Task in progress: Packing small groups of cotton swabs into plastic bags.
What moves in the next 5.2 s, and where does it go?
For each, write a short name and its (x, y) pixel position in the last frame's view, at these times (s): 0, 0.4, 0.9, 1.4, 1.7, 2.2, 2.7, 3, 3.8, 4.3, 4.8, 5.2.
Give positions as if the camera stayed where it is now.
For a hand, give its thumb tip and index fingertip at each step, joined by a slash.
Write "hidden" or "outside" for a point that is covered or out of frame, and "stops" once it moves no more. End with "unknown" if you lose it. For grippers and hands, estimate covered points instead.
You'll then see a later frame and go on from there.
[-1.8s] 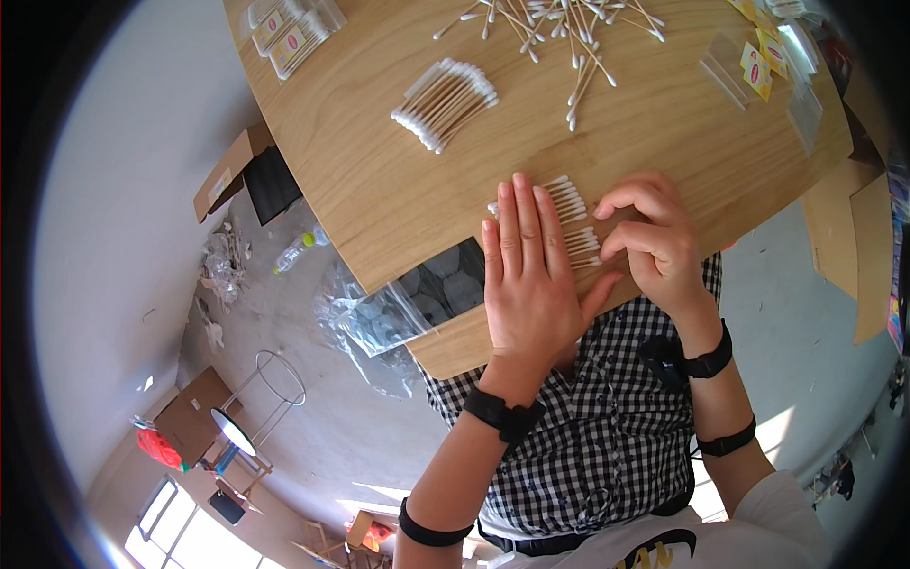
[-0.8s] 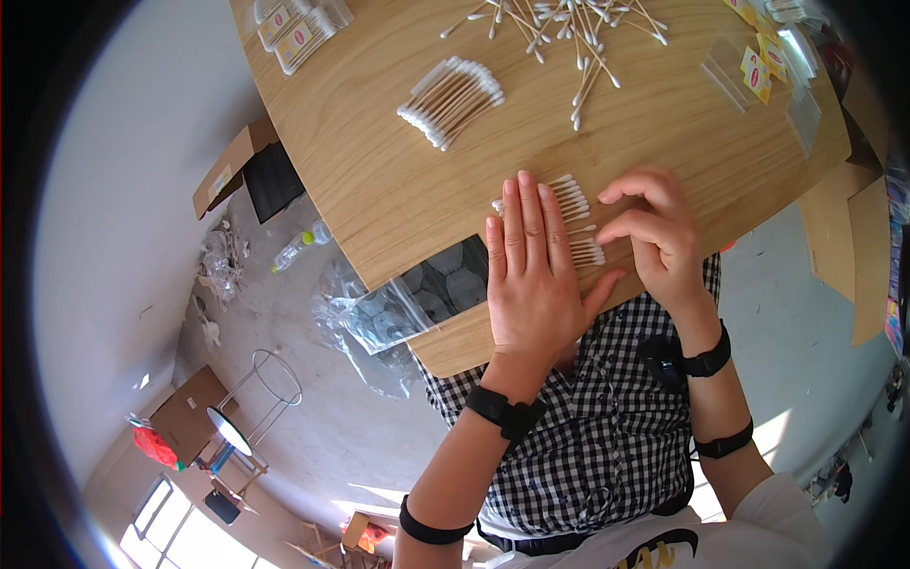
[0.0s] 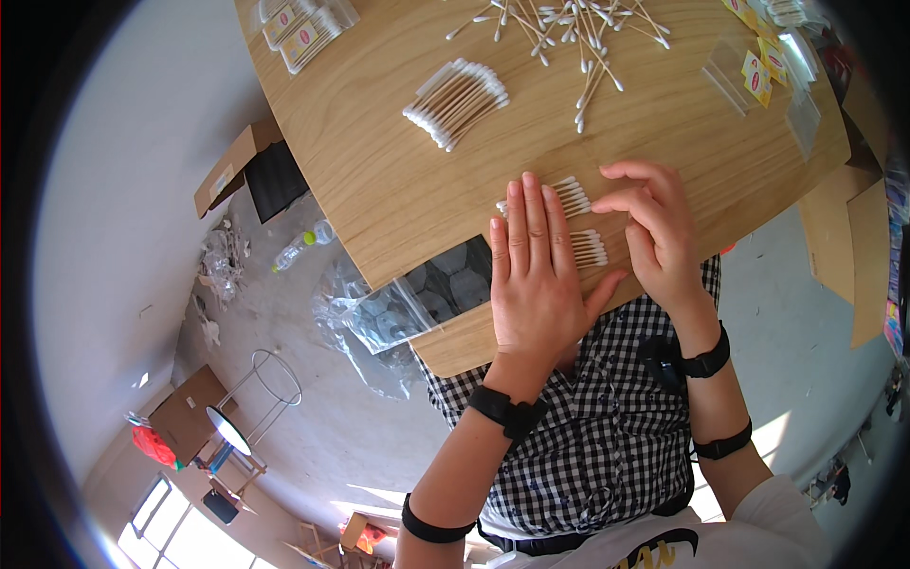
row of cotton swabs: (559, 232) (561, 237) (564, 240) (573, 252) (562, 263) stops
pair of cotton swabs: hidden hidden (552, 191) (556, 160) (555, 160) (555, 160) (555, 160) (555, 160) (568, 158) (557, 152) stops
single cotton swab: hidden hidden hidden hidden hidden hidden hidden (564, 264) (708, 255) hidden hidden hidden
left hand: (621, 269)/(543, 191) (618, 270)/(543, 190) (617, 268)/(545, 191) (622, 288)/(554, 216) (492, 311)/(443, 228) (533, 335)/(509, 283) (591, 366)/(598, 320) (593, 361)/(598, 314) (527, 211)/(547, 182) (511, 253)/(533, 223) (510, 294)/(478, 208) (508, 309)/(478, 225)
right hand: (632, 217)/(607, 211) (627, 217)/(599, 203) (619, 202)/(595, 195) (604, 149)/(604, 141) (649, 214)/(625, 169) (598, 230)/(592, 198) (575, 256)/(582, 255) (583, 255)/(588, 252) (722, 271)/(714, 232) (730, 245)/(732, 214) (628, 234)/(587, 185) (624, 252)/(590, 194)

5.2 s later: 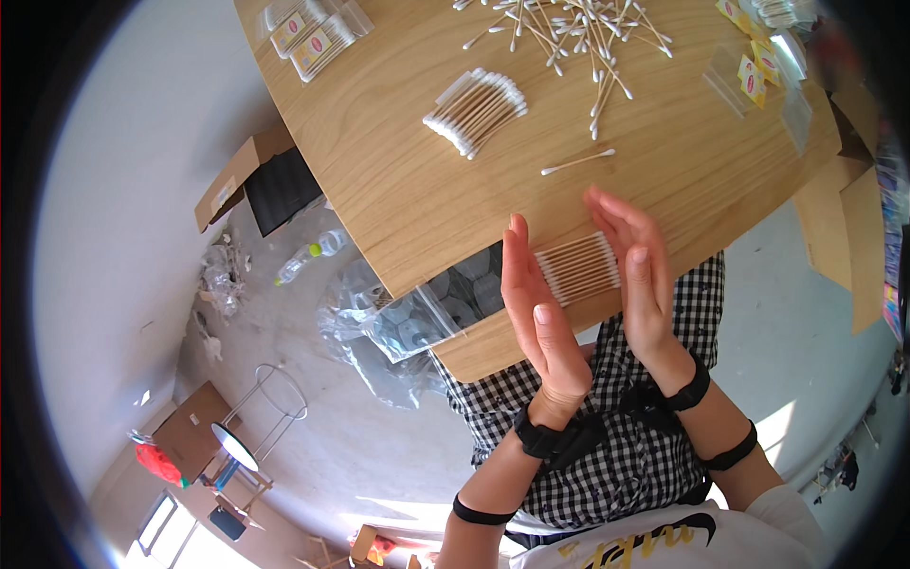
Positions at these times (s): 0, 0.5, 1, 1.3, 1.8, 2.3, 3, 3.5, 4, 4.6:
row of cotton swabs: (579, 269) (581, 264) (576, 262) (575, 260) (503, 259) (501, 262) (471, 279) (441, 293) (441, 302) (441, 302)
yellow label card: hidden hidden hidden hidden hidden hidden hidden hidden (750, 74) (673, 148)
clear plastic bag: (409, 323) (409, 323) (409, 323) (409, 323) (443, 300) (452, 293) (459, 295) (438, 294) (436, 300) (433, 303)
left hand: (542, 309)/(502, 230) (601, 352)/(589, 346) (604, 331)/(590, 326) (498, 344)/(471, 321) (470, 319)/(431, 272) (476, 315)/(443, 269) (479, 316)/(440, 268) (462, 297)/(422, 264) (399, 252)/(397, 254) (430, 280)/(421, 277)
right hand: (645, 251)/(608, 197) (615, 198)/(615, 146) (574, 212)/(550, 160) (578, 211)/(540, 160) (506, 213)/(459, 169) (506, 215)/(452, 174) (455, 235)/(407, 200) (453, 245)/(418, 202) (757, 99)/(762, 78) (675, 147)/(672, 146)

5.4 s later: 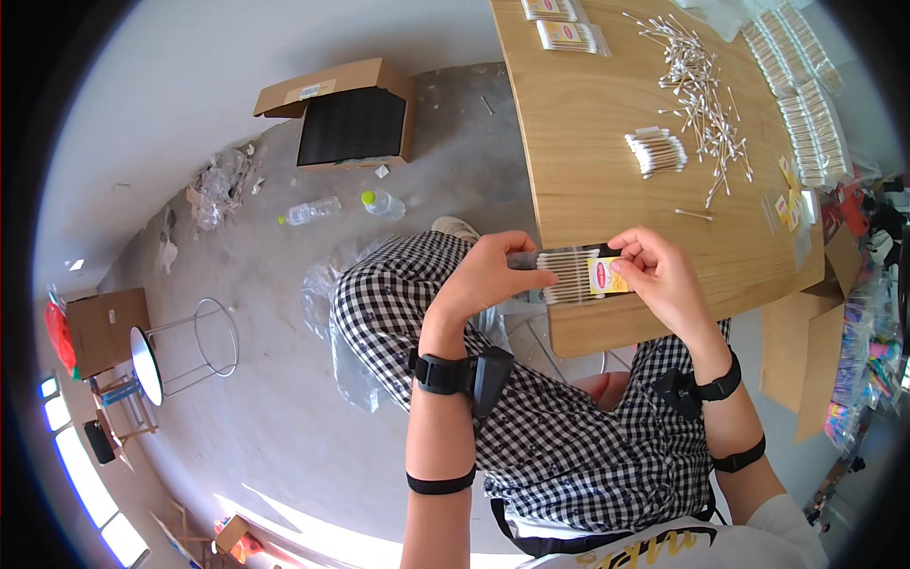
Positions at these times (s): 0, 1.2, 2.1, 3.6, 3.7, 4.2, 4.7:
yellow label card: (610, 275) (620, 274) (571, 278) (560, 278) (560, 278) (562, 286) (562, 286)
left hand: (554, 282)/(536, 269) (546, 243)/(522, 235) (557, 281)/(532, 267) (508, 232)/(510, 271) (509, 231)/(510, 269) (488, 224)/(474, 228) (547, 212)/(529, 196)
right hand: (618, 261)/(621, 258) (633, 269)/(636, 270) (584, 278)/(590, 270) (628, 271)/(597, 216) (624, 273)/(594, 216) (626, 248)/(625, 199) (667, 193)/(668, 175)

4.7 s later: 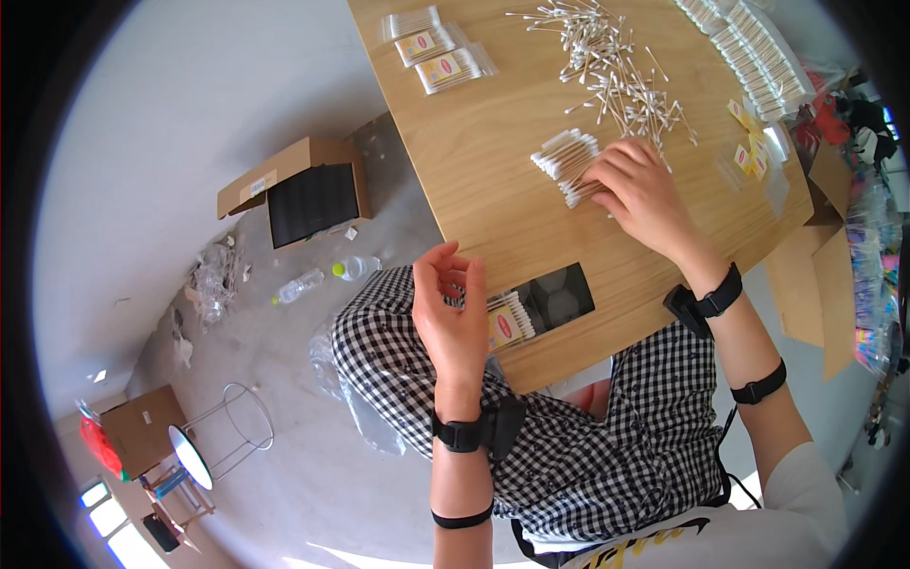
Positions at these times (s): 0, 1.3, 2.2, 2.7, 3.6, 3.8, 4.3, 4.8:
row of cotton swabs: (583, 181) (605, 241) (587, 238) (592, 258) (611, 260) stops
left hand: (474, 262)/(455, 251) (618, 275)/(601, 215) (623, 273)/(578, 206) (630, 300)/(577, 229) (631, 307)/(546, 247) (602, 302)/(534, 248) (584, 291)/(579, 280) (580, 287)/(579, 281)
right hand: (600, 194)/(595, 177) (645, 246)/(651, 238) (655, 234)/(657, 227) (649, 235)/(652, 229) (673, 265)/(662, 236) (674, 267)/(645, 232) (697, 260)/(672, 224) (652, 272)/(657, 245)

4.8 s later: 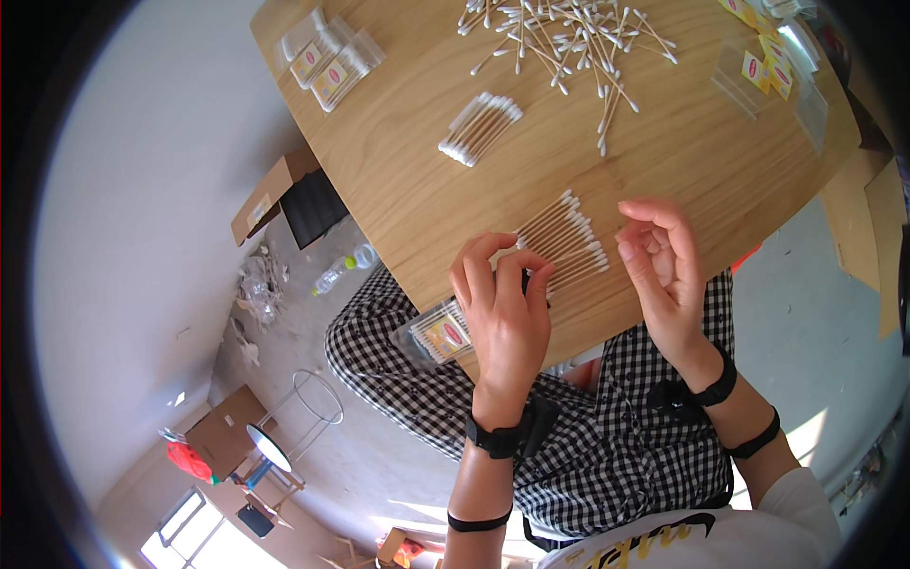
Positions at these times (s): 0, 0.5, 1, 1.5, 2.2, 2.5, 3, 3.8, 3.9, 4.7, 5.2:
row of cotton swabs: (560, 240) (560, 240) (569, 251) (562, 262) (572, 255) (573, 252) stops
single cotton swab: (576, 277) (631, 295) hidden hidden hidden hidden hidden hidden hidden hidden hidden
single cotton swab: hidden hidden hidden hidden hidden hidden (597, 278) (618, 278) (671, 270) hidden hidden
left hand: (542, 268)/(534, 264) (610, 321)/(604, 313) (565, 287)/(538, 216) (525, 295)/(474, 230) (641, 295)/(549, 223) unknown
right hand: (624, 245)/(626, 210) (648, 280)/(642, 266) (784, 257)/(778, 241) (636, 241)/(596, 175) (678, 224)/(650, 192) (641, 254)/(635, 273) (635, 253)/(633, 269) (663, 270)/(672, 271) (709, 265)/(719, 267) (634, 253)/(625, 266) (636, 248)/(623, 258)

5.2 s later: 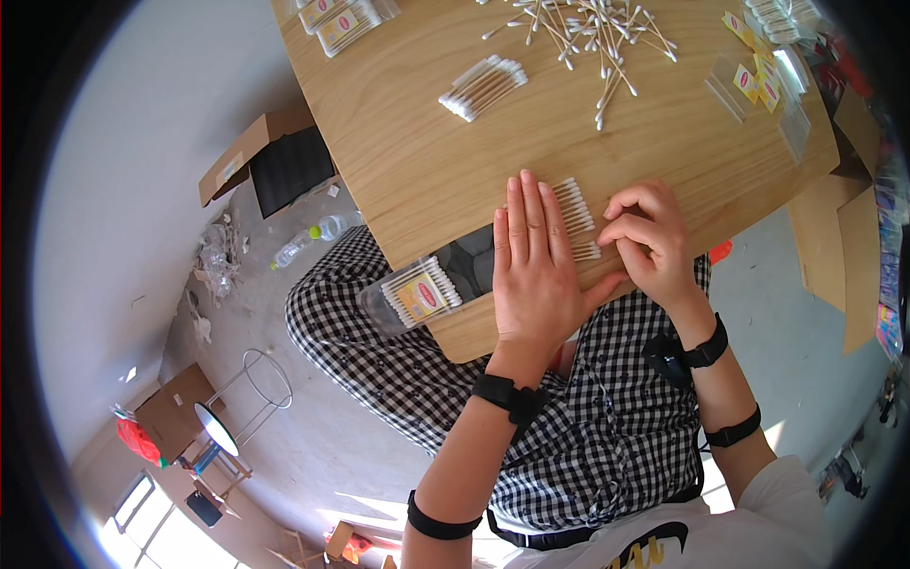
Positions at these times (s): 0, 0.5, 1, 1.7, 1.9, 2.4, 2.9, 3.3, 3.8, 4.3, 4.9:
row of cotton swabs: (560, 223) (561, 224) (560, 223) (560, 224) (560, 225) (562, 230) (562, 247) stops
pair of cotton swabs: hidden hidden hidden hidden hidden (551, 198) (551, 200) (549, 187) (560, 169) stops
right hand: (620, 231)/(608, 238) (625, 228)/(605, 228) (625, 221)/(604, 216) (617, 207)/(598, 206) (616, 207)/(597, 204) (614, 209)/(599, 207) (592, 190)/(585, 183) (584, 180)/(587, 172) (633, 255)/(622, 271) (626, 261)/(611, 271) (631, 254)/(609, 255)

